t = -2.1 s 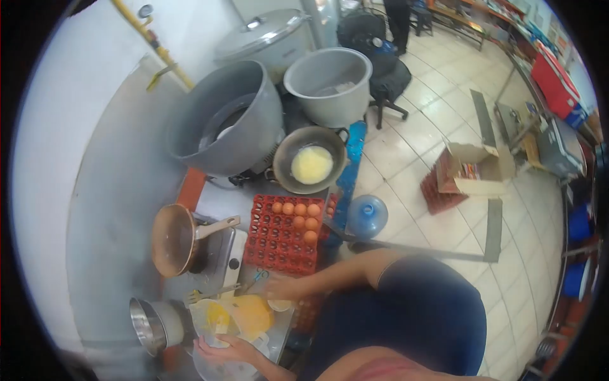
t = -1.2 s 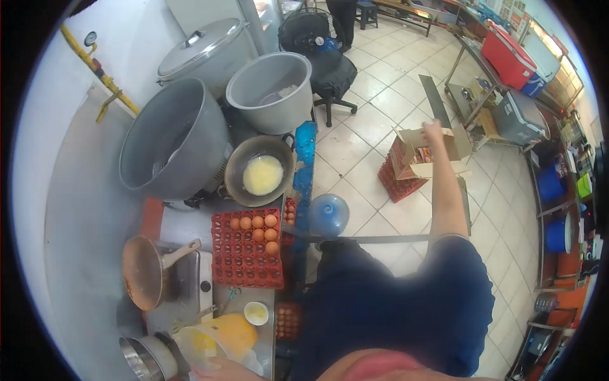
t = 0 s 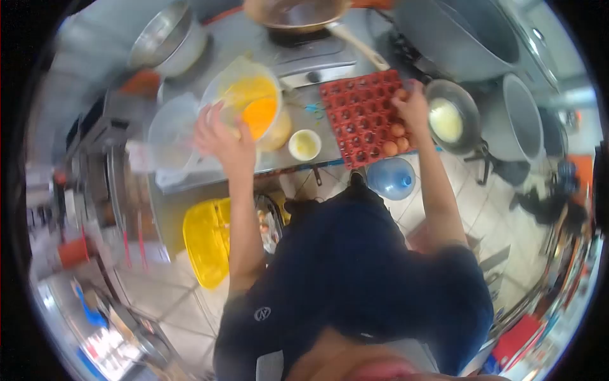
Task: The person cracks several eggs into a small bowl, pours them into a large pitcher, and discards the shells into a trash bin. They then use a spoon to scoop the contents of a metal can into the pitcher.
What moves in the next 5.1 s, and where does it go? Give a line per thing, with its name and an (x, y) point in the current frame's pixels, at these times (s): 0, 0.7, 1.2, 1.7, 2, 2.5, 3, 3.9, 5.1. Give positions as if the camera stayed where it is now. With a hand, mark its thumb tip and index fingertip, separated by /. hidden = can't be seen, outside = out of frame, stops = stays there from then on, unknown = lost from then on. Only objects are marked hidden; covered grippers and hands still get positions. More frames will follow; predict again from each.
brown egg: (401, 95) (276, 116) (275, 111) (309, 139) (310, 135) (305, 135) (271, 177) hidden hidden
brown egg: (404, 113) (404, 113) (404, 113) (404, 113) (404, 113) (404, 113) (404, 113) (405, 102) (301, 127)
left hand: (238, 118)/(222, 102) (240, 118)/(224, 104) (238, 120)/(225, 106) (309, 141)/(304, 127) (312, 144)/(309, 126) (303, 144)/(298, 128) (281, 166)/(272, 148) (225, 137)/(214, 128) (301, 143)/(291, 128)
right hand: (397, 97)/(409, 82) (267, 122)/(265, 105) (266, 116)/(266, 100) (308, 128)/(305, 137) (314, 141)/(308, 136) (310, 144)/(303, 134) (280, 185)/(269, 176) (408, 101)/(415, 86) (305, 114)/(307, 116)

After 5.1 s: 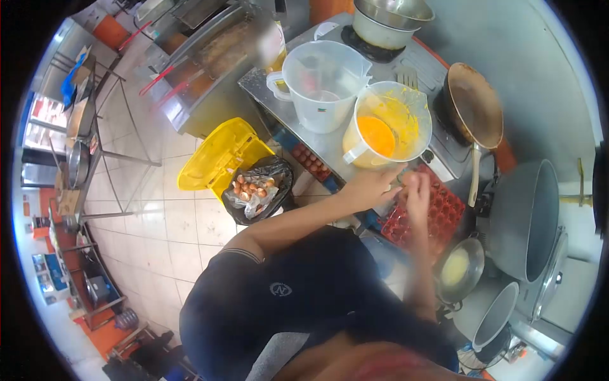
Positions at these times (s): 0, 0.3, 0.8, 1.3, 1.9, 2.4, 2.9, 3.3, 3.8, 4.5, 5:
brown egg: (403, 180) (388, 181) (382, 181) (388, 178) hidden hidden hidden hidden hidden hidden hidden
brown egg: (431, 242) (431, 242) (431, 242) (431, 242) (431, 242) (431, 242) (432, 241) (431, 214) (414, 158) (387, 181) (378, 179)
left hand: (396, 191)/(401, 175) (386, 190)/(391, 175) (375, 194)/(381, 175) (378, 182)/(384, 169) (336, 175)/(337, 167) (352, 130)/(357, 121) (369, 130)/(378, 120) (367, 132)/(377, 122) (368, 135)/(379, 127) (381, 188)/(388, 173) (370, 186)/(379, 169)
right hand: (413, 176)/(410, 177) (389, 185)/(385, 181) (379, 185)/(380, 180) (385, 186)/(385, 170) (298, 193)/(293, 182) (431, 248)/(444, 232) (430, 247)/(441, 226) (427, 216)/(431, 204) (408, 156)/(420, 145) (386, 188)/(384, 178) (378, 191)/(378, 180)

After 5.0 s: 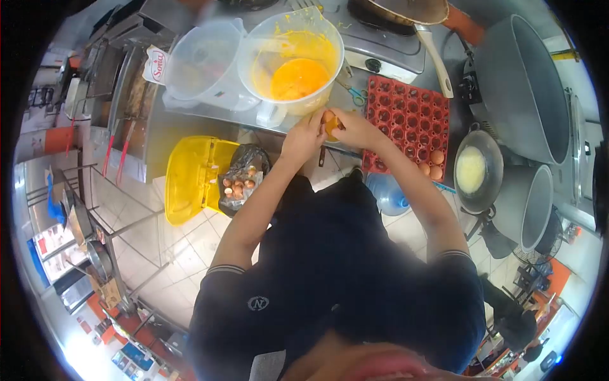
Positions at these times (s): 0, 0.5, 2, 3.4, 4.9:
small white bowl: (332, 129) (332, 129) (353, 52) (342, 128) (342, 128)
brown egg: (329, 118) (345, 114) hidden hidden hidden
brown egg: (412, 170) (412, 170) (412, 170) (412, 170) (332, 74)
left hand: (323, 130)/(322, 109) (305, 144)/(309, 126) (263, 100)/(257, 86) (282, 76)/(265, 51) (281, 78)/(270, 66)
right hand: (332, 131)/(329, 119) (339, 126)/(338, 113) (347, 81)/(360, 28) (375, 154)/(389, 127) (317, 77)/(325, 58)

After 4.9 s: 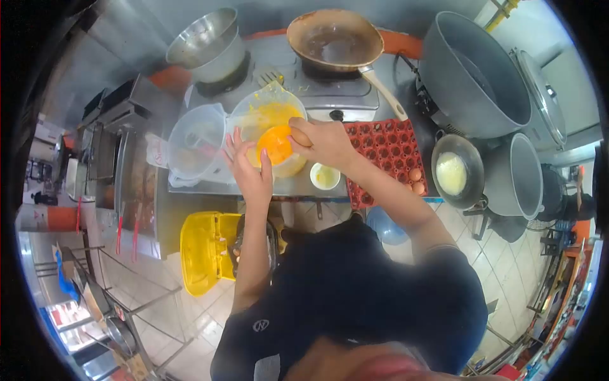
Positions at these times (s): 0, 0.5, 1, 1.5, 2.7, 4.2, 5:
brown egg: (301, 136) (304, 137) (323, 169) (326, 170) hidden hidden hidden
brown egg: (405, 191) (405, 191) (405, 191) (405, 191) (405, 191) (306, 144) (327, 162)
left hand: (263, 149)/(252, 141) (267, 155)/(259, 146) (331, 174)/(327, 159) (331, 177)/(327, 162) (251, 198)/(254, 179) (257, 163)/(263, 150) (329, 173)/(323, 155)
right hand: (290, 141)/(292, 125) (295, 145)/(299, 128) (326, 162)/(331, 171) (324, 182)/(319, 176) (299, 211)/(292, 202) (290, 145)/(290, 131) (331, 157)/(325, 163)

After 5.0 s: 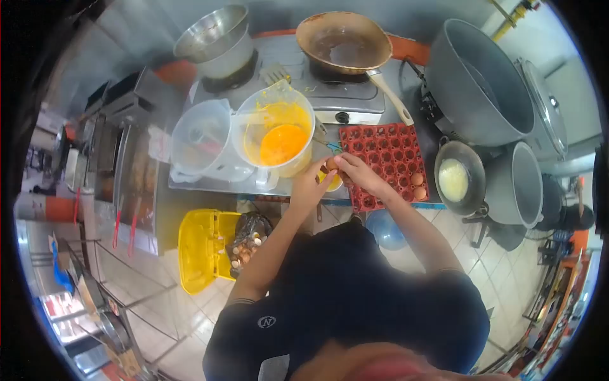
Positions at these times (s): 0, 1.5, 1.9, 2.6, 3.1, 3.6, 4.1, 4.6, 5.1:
brown egg: (417, 178) (417, 178) (420, 180) (377, 159) (323, 136) (313, 136) (325, 166) (333, 171) (327, 168)
left hand: (334, 174)/(328, 157) (288, 193)/(287, 176) (253, 161)/(244, 147) (262, 156)/(247, 141) (262, 156)/(249, 143) (265, 157)/(250, 144) (329, 180)/(322, 165) (335, 183)/(331, 164) (323, 177)/(323, 161)
right hand: (336, 158)/(330, 164) (278, 232)/(266, 213) (415, 178)/(425, 163) (374, 146)/(374, 136) (305, 139)/(308, 124) (299, 139)/(301, 125) (329, 151)/(329, 153) (333, 174)/(328, 169) (333, 174)/(325, 161)

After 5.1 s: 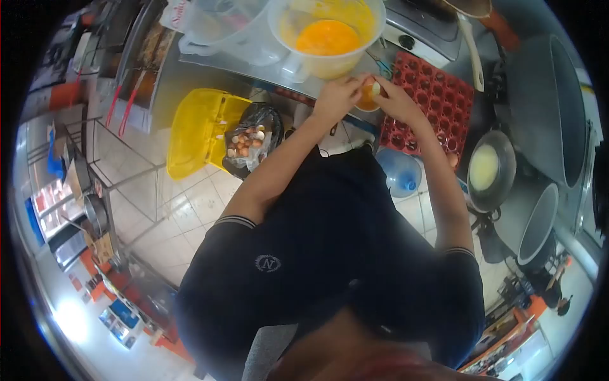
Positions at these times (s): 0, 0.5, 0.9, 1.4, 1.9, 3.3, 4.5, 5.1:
small white bowl: (367, 99) (367, 99) (367, 99) (367, 99) (367, 99) (333, 3) (386, 87) (386, 87)
brown egg: (370, 86) (285, 100) hidden hidden hidden hidden hidden hidden
brown egg: (452, 159) (452, 159) (456, 157) (461, 154) (404, 66) (220, 96) (348, 73) (419, 98)
left hand: (362, 93)/(369, 75) (355, 103)/(362, 80) (288, 60)/(289, 44) (298, 33)/(302, 15) (302, 49)/(300, 35) (217, 90)/(242, 71) (361, 97)/(349, 57) (370, 73)/(374, 46)
right hand: (374, 94)/(370, 77) (339, 110)/(322, 96) (405, 114)/(407, 95) (455, 159)/(469, 136) (381, 69)/(393, 47) (362, 14)/outside (443, 83)/(453, 74) (409, 89)/(412, 81)

